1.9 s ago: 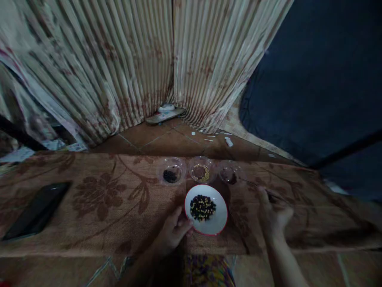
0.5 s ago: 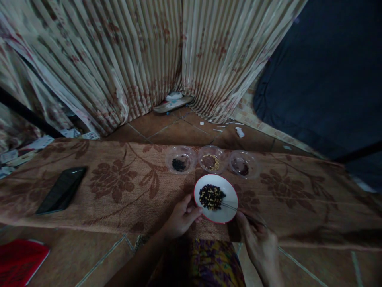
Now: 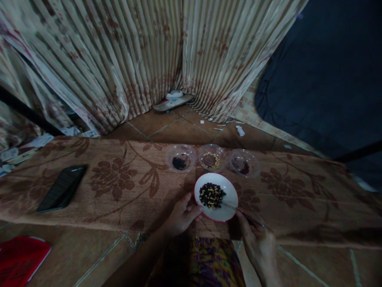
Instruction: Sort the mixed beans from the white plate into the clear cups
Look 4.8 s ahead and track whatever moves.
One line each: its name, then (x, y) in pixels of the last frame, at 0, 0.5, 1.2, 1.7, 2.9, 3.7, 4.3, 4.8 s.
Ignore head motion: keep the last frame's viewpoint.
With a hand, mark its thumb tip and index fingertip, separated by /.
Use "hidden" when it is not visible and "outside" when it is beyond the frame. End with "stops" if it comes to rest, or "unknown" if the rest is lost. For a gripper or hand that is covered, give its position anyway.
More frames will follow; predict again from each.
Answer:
metal tweezers: (242, 214) (247, 212) (268, 181) (253, 212) (240, 223) (240, 215) stops
right hand: (239, 214)/(236, 211) (244, 213)/(241, 210) (266, 180)/(263, 180) (249, 213)/(247, 209) (235, 223)/(231, 217) (238, 216)/(234, 211) stops

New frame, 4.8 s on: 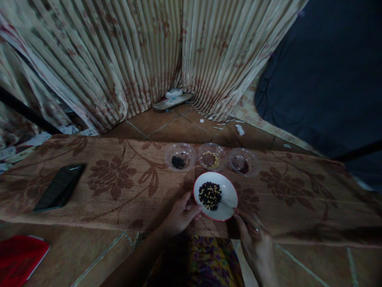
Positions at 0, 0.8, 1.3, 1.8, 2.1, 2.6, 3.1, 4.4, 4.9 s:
metal tweezers: (239, 215) (240, 214) (239, 216) (242, 216) (241, 217) (240, 217) (270, 199) (240, 211) (237, 210)
right hand: (237, 217)/(232, 212) (236, 215)/(232, 210) (236, 216)/(232, 212) (240, 220)/(236, 213) (237, 220)/(234, 214) (238, 220)/(234, 214) (264, 196)/(260, 192) (236, 213)/(235, 210) (234, 211)/(232, 208)

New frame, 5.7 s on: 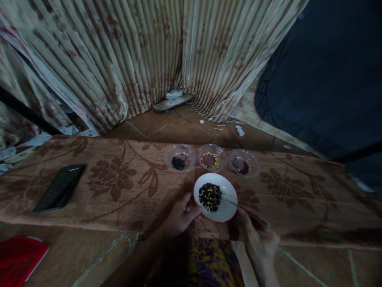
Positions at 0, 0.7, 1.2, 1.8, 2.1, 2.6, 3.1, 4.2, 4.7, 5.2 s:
metal tweezers: (244, 210) (250, 210) (251, 212) (245, 215) (241, 215) (239, 216) (237, 214) (238, 220) stops
right hand: (240, 210)/(241, 208) (253, 207)/(251, 216) (258, 207)/(255, 218) (243, 212)/(249, 210) (237, 213)/(237, 211) (233, 215)/(232, 212) (231, 212)/(230, 212) (232, 219)/(230, 216) stops

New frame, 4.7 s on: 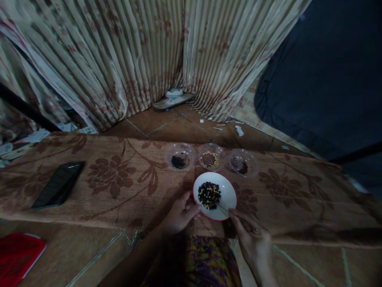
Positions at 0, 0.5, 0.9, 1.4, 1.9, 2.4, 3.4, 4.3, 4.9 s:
metal tweezers: (236, 217) (238, 217) (238, 215) (235, 214) (235, 214) (235, 213) (245, 172) (241, 216) (239, 216)
right hand: (232, 216)/(229, 212) (233, 217)/(231, 213) (232, 213)/(230, 210) (229, 211)/(227, 207) (230, 211)/(228, 208) (229, 211)/(227, 208) (237, 171)/(236, 169) (235, 217)/(233, 212) (233, 216)/(231, 213)

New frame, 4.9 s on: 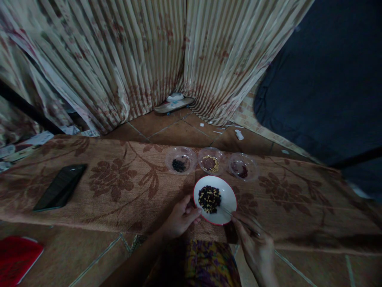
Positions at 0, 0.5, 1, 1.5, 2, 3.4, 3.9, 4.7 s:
metal tweezers: (239, 220) (246, 213) (206, 165) (255, 220) (239, 218) (243, 209) (211, 171) (240, 220)
right hand: (233, 220)/(232, 217) (242, 214)/(241, 209) (202, 166)/(202, 164) (247, 217)/(247, 214) (235, 218)/(233, 214) (239, 208)/(239, 205) (208, 171)/(209, 165) (236, 222)/(234, 218)

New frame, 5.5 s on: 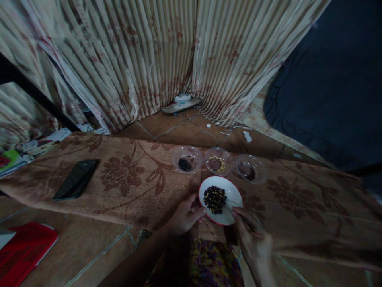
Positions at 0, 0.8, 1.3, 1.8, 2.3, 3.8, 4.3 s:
metal tweezers: (241, 215) (242, 219) (244, 223) (243, 215) (243, 216) (245, 216) (253, 191)
right hand: (235, 215)/(233, 212) (236, 215)/(235, 213) (235, 221)/(235, 219) (237, 215)/(238, 213) (237, 215)/(237, 213) (240, 217)/(241, 215) (242, 185)/(242, 187)

